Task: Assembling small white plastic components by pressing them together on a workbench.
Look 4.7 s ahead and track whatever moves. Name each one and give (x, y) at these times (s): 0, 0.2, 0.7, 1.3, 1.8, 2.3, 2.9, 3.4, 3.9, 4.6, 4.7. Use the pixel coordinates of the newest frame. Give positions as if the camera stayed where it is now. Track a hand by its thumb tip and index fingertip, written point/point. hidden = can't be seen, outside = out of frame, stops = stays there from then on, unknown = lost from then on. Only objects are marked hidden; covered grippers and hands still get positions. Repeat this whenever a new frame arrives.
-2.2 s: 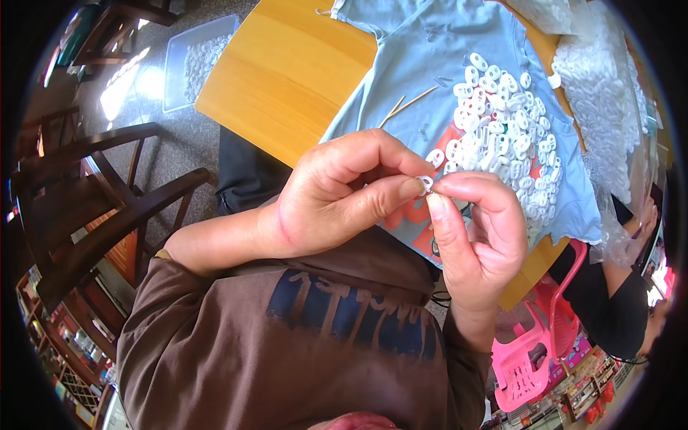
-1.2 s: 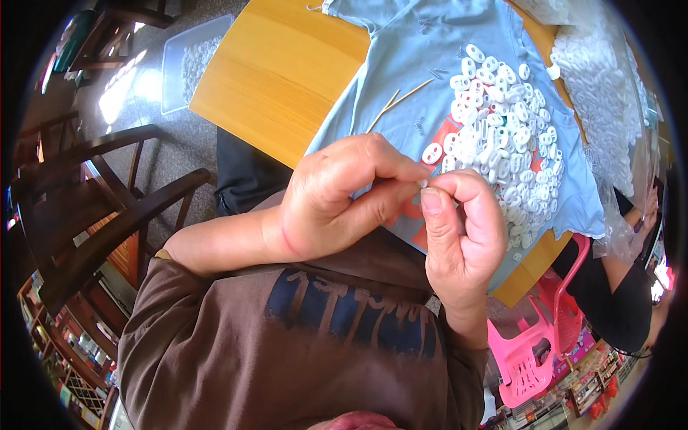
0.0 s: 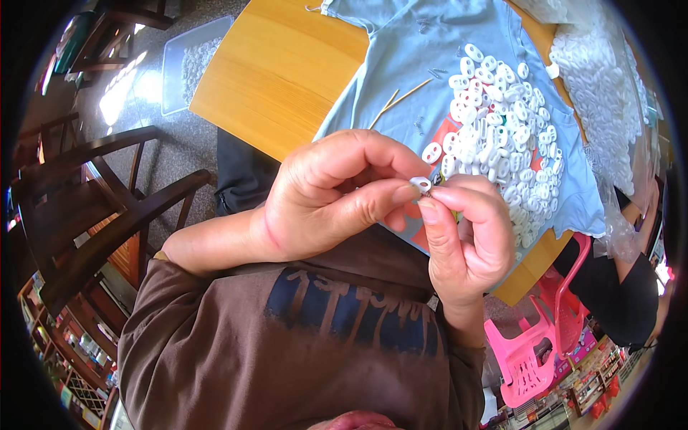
white cord-lock plunger: (420, 185) (419, 183) (367, 141) (368, 141) (397, 167) (412, 181) (411, 183) (420, 188) (421, 188) (424, 198) (423, 199)
small metal spring: (427, 193) (413, 181) (379, 153) (382, 147) (413, 173) (423, 187) (421, 189) hidden hidden hidden hidden
white oval cord-lock shell: (431, 153) (431, 153) (431, 153) (434, 157) (441, 188) (437, 199) (432, 197) (439, 191) (436, 192) stops
left hand: (403, 195)/(414, 173) (403, 191)/(412, 173) (355, 144)/(361, 129) (356, 138)/(358, 127) (389, 158)/(390, 154) (404, 180)/(405, 171) (403, 186)/(403, 174) (406, 190)/(416, 176) (411, 200)/(422, 172) (411, 212)/(435, 166) (411, 212)/(434, 168)
right hand: (420, 201)/(438, 193) (417, 196)/(433, 191) (457, 170)/(468, 159) (442, 167)/(448, 157) (441, 194)/(455, 179) (447, 202)/(446, 180) (445, 200)/(438, 174) (448, 196)/(454, 171) (442, 200)/(446, 178) (426, 215)/(449, 167) (427, 216)/(447, 169)

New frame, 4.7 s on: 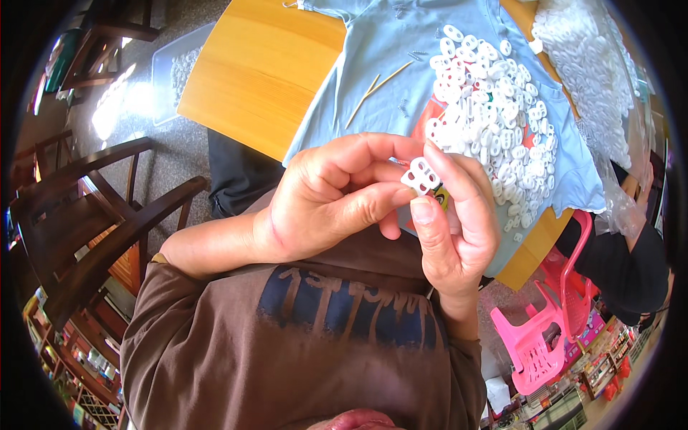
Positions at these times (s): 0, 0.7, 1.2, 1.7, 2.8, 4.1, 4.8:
white cord-lock plunger: (412, 180) (421, 189) (422, 195) (424, 204) (405, 175) hidden hidden
white oval cord-lock shell: (425, 173) (431, 181) (430, 188) (433, 207) (406, 169) hidden hidden
left hand: (400, 193)/(421, 147) (401, 200)/(421, 164) (401, 212)/(416, 175) (410, 221)/(420, 202) (386, 166)/(399, 156) (400, 54)/(406, 47) (397, 129)/(421, 122)
right hand: (417, 197)/(433, 146) (426, 200)/(433, 149) (429, 201)/(430, 151) (438, 212)/(430, 171) (421, 208)/(424, 149) (495, 192)/(504, 174) (454, 179)/(461, 156)

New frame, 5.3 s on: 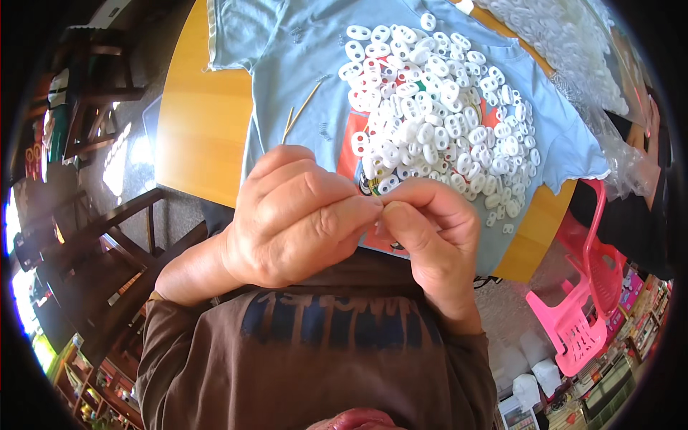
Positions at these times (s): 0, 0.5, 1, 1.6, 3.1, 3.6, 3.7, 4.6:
small metal spring: (377, 224) (426, 212) hidden hidden hidden hidden hidden (408, 194)
white cord-lock plunger: hidden hidden hidden hidden (423, 133) (420, 193) (416, 197) (389, 188)
left hand: (349, 199)/(366, 191) (371, 126)/(383, 114) (381, 124)/(393, 109) (372, 112)/(386, 96) (402, 138)/(410, 132) (385, 197)/(410, 179) (390, 204)/(399, 186) (381, 192)/(386, 178)
right hand: (390, 214)/(382, 199) (436, 204)/(435, 194) (452, 195)/(453, 183) (458, 195)/(461, 184) (457, 195)/(463, 182) (435, 199)/(434, 181) (429, 199)/(428, 181) (414, 202)/(409, 187)

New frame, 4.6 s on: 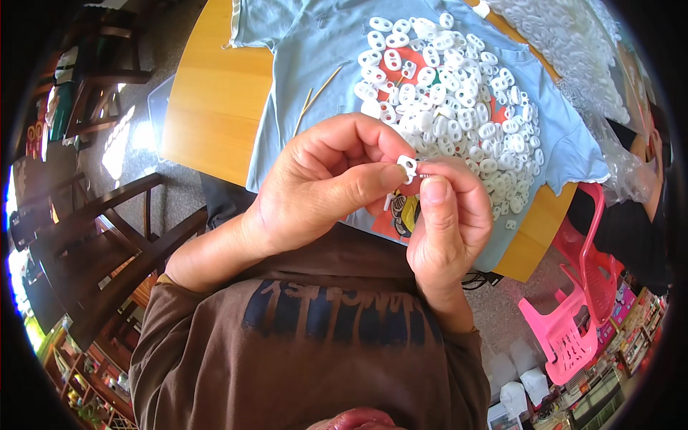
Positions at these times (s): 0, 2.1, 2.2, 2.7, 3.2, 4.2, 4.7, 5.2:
small metal spring: (423, 175) (340, 143) (322, 140) (315, 142) (322, 143) (348, 153) (358, 154) (350, 149)
white cord-lock plunger: (406, 168) (325, 139) (308, 138) (300, 140) (306, 142) (333, 154) (344, 157) (336, 152)
white oval cord-lock shell: (367, 91) (367, 91) (367, 91) (367, 91) (371, 76) (393, 152) (372, 151) (366, 162)
left hand: (398, 170)/(403, 157) (320, 150)/(320, 136) (301, 148)/(302, 135) (292, 150)/(292, 138) (297, 152)/(300, 138) (326, 159)/(333, 142) (339, 166)/(342, 147) (329, 159)/(332, 144)
right hand: (429, 184)/(424, 168) (408, 120)/(411, 110) (385, 87)/(389, 74) (382, 59)/(384, 55) (385, 80)/(385, 66) (410, 148)/(407, 134) (393, 145)/(391, 133) (385, 169)/(368, 142)

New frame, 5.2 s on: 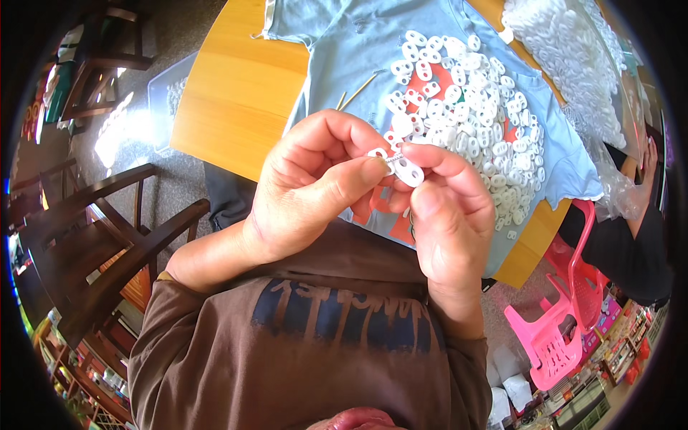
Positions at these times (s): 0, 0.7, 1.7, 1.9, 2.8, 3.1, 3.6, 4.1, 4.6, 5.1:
small metal spring: (393, 158) (411, 174) hidden hidden hidden hidden hidden hidden hidden hidden
white cord-lock plunger: (380, 159) (395, 175) (392, 176) (397, 178) (404, 184) (408, 192) (414, 196) (405, 199) (402, 192) (384, 187)
white oval cord-lock shell: (409, 172) (428, 173) (406, 176) (411, 175) (414, 176) (418, 183) (421, 188) (412, 201) (405, 187) (387, 178)
left hand: (374, 166)/(376, 151) (385, 177)/(390, 167) (386, 182)/(388, 170) (388, 186)/(394, 169) (388, 195)/(410, 148) (391, 196)/(412, 158) (394, 210)/(413, 174) (390, 216)/(405, 196) (381, 197)/(401, 176) (364, 192)/(386, 164)
right hand: (426, 180)/(410, 153) (437, 174)/(421, 148) (409, 176)/(405, 143) (418, 178)/(413, 142) (408, 195)/(423, 148) (409, 203)/(423, 156) (421, 209)/(426, 159) (421, 226)/(416, 181) (402, 204)/(410, 158) (381, 198)/(399, 151)

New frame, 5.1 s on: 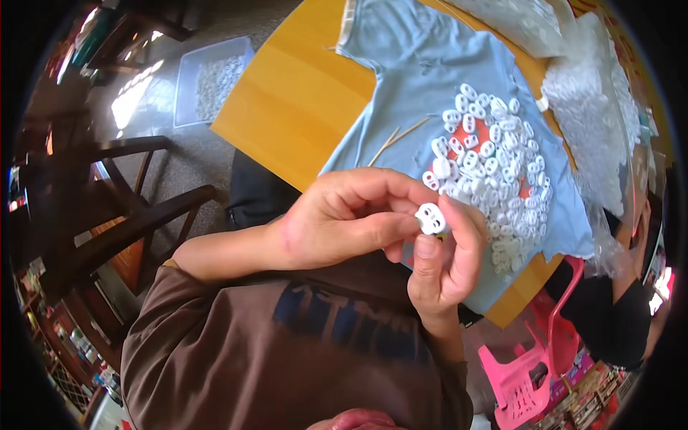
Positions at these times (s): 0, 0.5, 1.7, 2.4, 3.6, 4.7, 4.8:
white cord-lock plunger: (427, 223) (434, 248) hidden (355, 304) (321, 331) (262, 234) (241, 202)
white oval cord-lock shell: (432, 216) hidden hidden (357, 297) (323, 327) (263, 230) (243, 197)
left hand: (410, 223)/(431, 203) (406, 244)/(448, 224) (386, 297)/(404, 289) (333, 320)/(357, 293) (306, 332)/(321, 313) (252, 235)/(261, 222) (229, 205)/(237, 189)
right hand: (421, 231)/(447, 196) (438, 243)/(460, 226) (411, 299)/(423, 274) (366, 302)/(368, 286) (325, 337)/(328, 325) (338, 316)/(341, 307) (338, 316)/(340, 307)

